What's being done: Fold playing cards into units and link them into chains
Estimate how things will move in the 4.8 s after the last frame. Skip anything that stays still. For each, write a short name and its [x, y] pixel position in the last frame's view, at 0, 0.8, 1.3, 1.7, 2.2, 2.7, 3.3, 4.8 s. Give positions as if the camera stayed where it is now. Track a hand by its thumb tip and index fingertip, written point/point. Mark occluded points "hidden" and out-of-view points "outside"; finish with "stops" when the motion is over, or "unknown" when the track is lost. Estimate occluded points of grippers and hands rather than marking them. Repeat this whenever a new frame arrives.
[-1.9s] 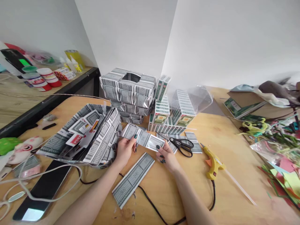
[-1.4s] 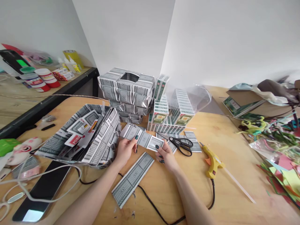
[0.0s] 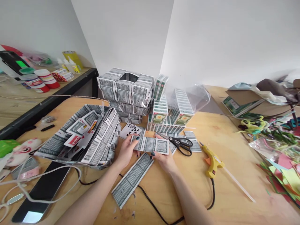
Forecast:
chain of folded playing cards: [150, 145] [149, 147] [146, 143] [147, 144] [146, 144] [137, 135] [137, 135] [141, 137]
folded card unit: hidden hidden hidden hidden hidden [160, 138] [153, 150] [163, 139]
left hand: [139, 140]/[138, 137] [143, 144]/[140, 139] [142, 144]/[137, 136] [142, 144]/[137, 137] [142, 144]/[138, 138] [135, 138]/[127, 133] [134, 138]/[127, 133] [137, 140]/[131, 134]
right hand: [153, 153]/[156, 140] [151, 159]/[154, 142] [157, 149]/[157, 139] [159, 144]/[157, 143] [158, 144]/[157, 143] [164, 144]/[161, 145] [159, 149]/[155, 144] [166, 141]/[167, 139]

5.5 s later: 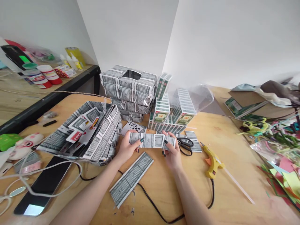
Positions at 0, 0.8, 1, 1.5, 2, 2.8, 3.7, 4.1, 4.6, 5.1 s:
folded card unit: [170, 142] [169, 144] [168, 145] [167, 145] [163, 141] [157, 146] [159, 146] [158, 147] [160, 146] [161, 146]
left hand: [142, 140]/[137, 135] [141, 141]/[138, 136] [142, 141]/[138, 136] [142, 142]/[138, 136] [139, 138]/[132, 131] [144, 142]/[139, 150] [143, 141]/[141, 145] [143, 142]/[141, 150] [129, 135]/[131, 131] [139, 139]/[137, 135]
right hand: [167, 142]/[169, 134] [166, 141]/[167, 138] [165, 142]/[165, 139] [163, 143]/[164, 139] [159, 144]/[159, 143] [156, 146]/[153, 146] [156, 145]/[156, 147] [155, 146]/[153, 148] [161, 143]/[159, 146] [160, 142]/[159, 145]

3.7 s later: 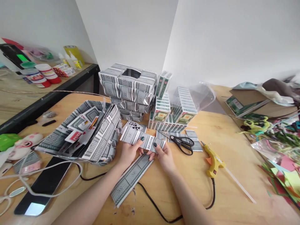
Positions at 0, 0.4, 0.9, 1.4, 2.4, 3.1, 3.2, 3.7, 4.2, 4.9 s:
chain of folded playing cards: [143, 141] [143, 141] [146, 141] [148, 143] [149, 150] [152, 157] stops
folded card unit: [159, 146] [158, 146] [160, 146] [161, 146] [157, 156] [162, 159] stops
patterned-back playing card: hidden hidden hidden hidden [161, 136] [161, 136] [161, 136] [161, 137] [155, 141] [157, 140]
left hand: [144, 140]/[141, 145] [143, 141]/[141, 149] [129, 134]/[131, 130] [139, 138]/[137, 135] [135, 137]/[138, 141] [138, 140]/[137, 133] [139, 139]/[137, 130] [147, 144]/[151, 142] [139, 144]/[141, 138] [145, 143]/[145, 135]
right hand: [156, 145]/[156, 146] [155, 145]/[153, 148] [161, 142]/[160, 146] [161, 142]/[160, 145] [166, 143]/[164, 150] [159, 145]/[160, 140] [160, 145]/[159, 141] [159, 145]/[163, 134] [160, 142]/[160, 146] [162, 142]/[164, 137]

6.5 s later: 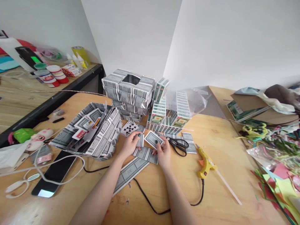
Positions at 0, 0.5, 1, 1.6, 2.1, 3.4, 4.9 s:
folded card unit: [140, 141] [139, 140] [139, 142] [140, 143] [143, 145] [142, 148] [158, 138]
patterned-back playing card: [154, 140] [152, 140] [149, 144] [148, 145] [149, 146] [149, 149] [157, 139]
folded card unit: [141, 129] [141, 129] [141, 129] [141, 129] [141, 129] [143, 132] [136, 138]
left hand: [139, 137]/[142, 135] [139, 136]/[141, 134] [140, 137]/[141, 135] [140, 137]/[141, 138] [143, 139]/[144, 140] [140, 131]/[143, 128] [138, 136]/[136, 133]
right hand: [158, 142]/[159, 138] [156, 143]/[156, 138] [155, 144]/[152, 141] [154, 144]/[152, 142] [152, 145]/[150, 142] [153, 144]/[151, 142] [159, 142]/[159, 145]

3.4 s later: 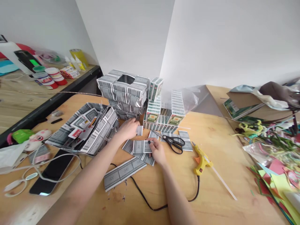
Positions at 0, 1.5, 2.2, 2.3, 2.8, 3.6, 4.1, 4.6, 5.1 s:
folded card unit: [138, 147] [149, 138] [150, 142] [150, 143] [149, 143] [146, 145] [146, 146] [143, 150] [143, 150]
patterned-back playing card: [145, 147] [146, 139] [142, 143] [142, 144] [141, 144] [138, 146] [138, 147] [136, 150] [136, 150]
folded card unit: [139, 131] [132, 136] [134, 142] [134, 142] [133, 143] [136, 144] [137, 145] [136, 149] [136, 149]
left hand: [136, 130]/[139, 127] [134, 135]/[132, 132] [138, 141]/[138, 136] [138, 142]/[137, 137] [138, 142]/[136, 138] [141, 142]/[140, 140] [141, 141]/[140, 139] [136, 138]/[139, 140] [134, 138]/[131, 130]
right hand: [149, 142]/[147, 141] [154, 140]/[154, 143] [153, 141]/[154, 140] [153, 141]/[154, 138] [151, 142]/[152, 140] [147, 144]/[150, 145] [148, 144]/[150, 145] [151, 143]/[151, 145] [154, 142]/[154, 138]

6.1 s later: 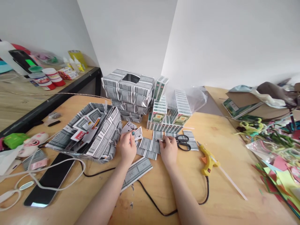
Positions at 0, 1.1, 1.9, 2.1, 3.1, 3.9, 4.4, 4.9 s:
patterned-back playing card: [137, 134] [140, 137] [141, 133] [142, 134] [142, 134] [140, 133] [144, 137] [146, 139]
folded card unit: hidden [186, 133] [163, 136] [159, 138] [156, 140] [156, 139] [156, 141] [157, 143]
black scissors: [180, 142] [190, 156] stops
left hand: [133, 135]/[134, 131] [133, 132]/[136, 133] [141, 135]/[137, 129] [141, 135]/[137, 129] [141, 135]/[138, 132] [140, 134]/[138, 132] [144, 137]/[141, 138] [143, 139]/[141, 140]
right hand: [162, 140]/[163, 136] [182, 133]/[185, 135] [161, 137]/[164, 135] [158, 139]/[163, 136] [156, 139]/[160, 136] [156, 139]/[160, 136] [156, 140]/[157, 133] [156, 141]/[154, 135]

